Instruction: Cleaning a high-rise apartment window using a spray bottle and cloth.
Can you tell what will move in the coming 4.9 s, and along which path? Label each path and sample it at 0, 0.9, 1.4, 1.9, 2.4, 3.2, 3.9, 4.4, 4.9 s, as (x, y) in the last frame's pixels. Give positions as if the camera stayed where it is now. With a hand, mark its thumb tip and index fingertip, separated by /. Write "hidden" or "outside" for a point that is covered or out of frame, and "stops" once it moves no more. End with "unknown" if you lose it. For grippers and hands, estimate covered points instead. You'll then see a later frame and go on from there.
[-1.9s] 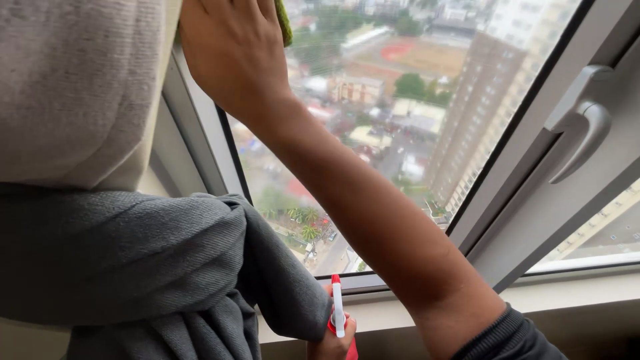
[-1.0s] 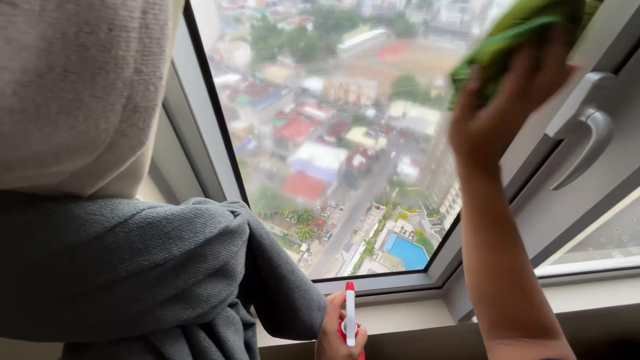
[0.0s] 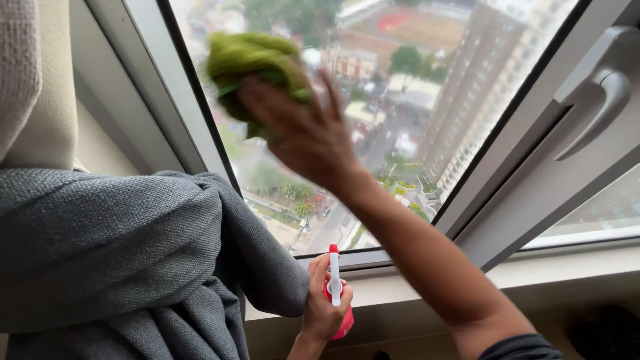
green microfiber cloth: (256, 75) (285, 107) (277, 153) (233, 141) (305, 82) (337, 47) (408, 41) (169, 24) hidden
red spray bottle with white trigger head: (337, 297) (282, 208) (257, 232) (224, 264) (199, 271) (213, 263) (240, 272) (272, 285) (268, 291)
left hand: (345, 286)/(335, 256) (300, 184)/(276, 155) (269, 217)/(253, 187) (236, 253)/(223, 215) (216, 255)/(196, 217) (226, 257)/(222, 217) (251, 258)/(246, 223) (283, 268)/(279, 232) (278, 271)/(274, 234)
right hand: (271, 127)/(249, 97) (292, 138)/(288, 120) (273, 185)/(268, 172) (245, 171)/(235, 150) (272, 129)/(271, 106) (297, 88)/(326, 55) (360, 83)/(394, 46) (195, 64)/(164, 12) outside

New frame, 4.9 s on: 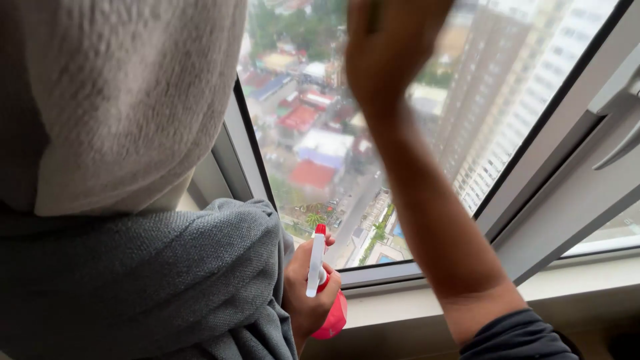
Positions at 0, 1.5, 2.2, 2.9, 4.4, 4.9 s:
green microfiber cloth: hidden (285, 139) (397, 183) (478, 179) (269, 157) (447, 129)
red spray bottle with white trigger head: (324, 290) (321, 292) (300, 296) (302, 299) (297, 306) (314, 307)
left hand: (331, 270)/(326, 235) (327, 272)/(323, 247) (310, 285)/(297, 253) (312, 287)/(302, 256) (305, 300)/(302, 275) (321, 300)/(313, 262)
right hand: (299, 0)/outside (299, 171)/(295, 159) (377, 204)/(392, 189) (424, 189)/(450, 174) (281, 178)/(281, 161) (394, 152)/(417, 132)

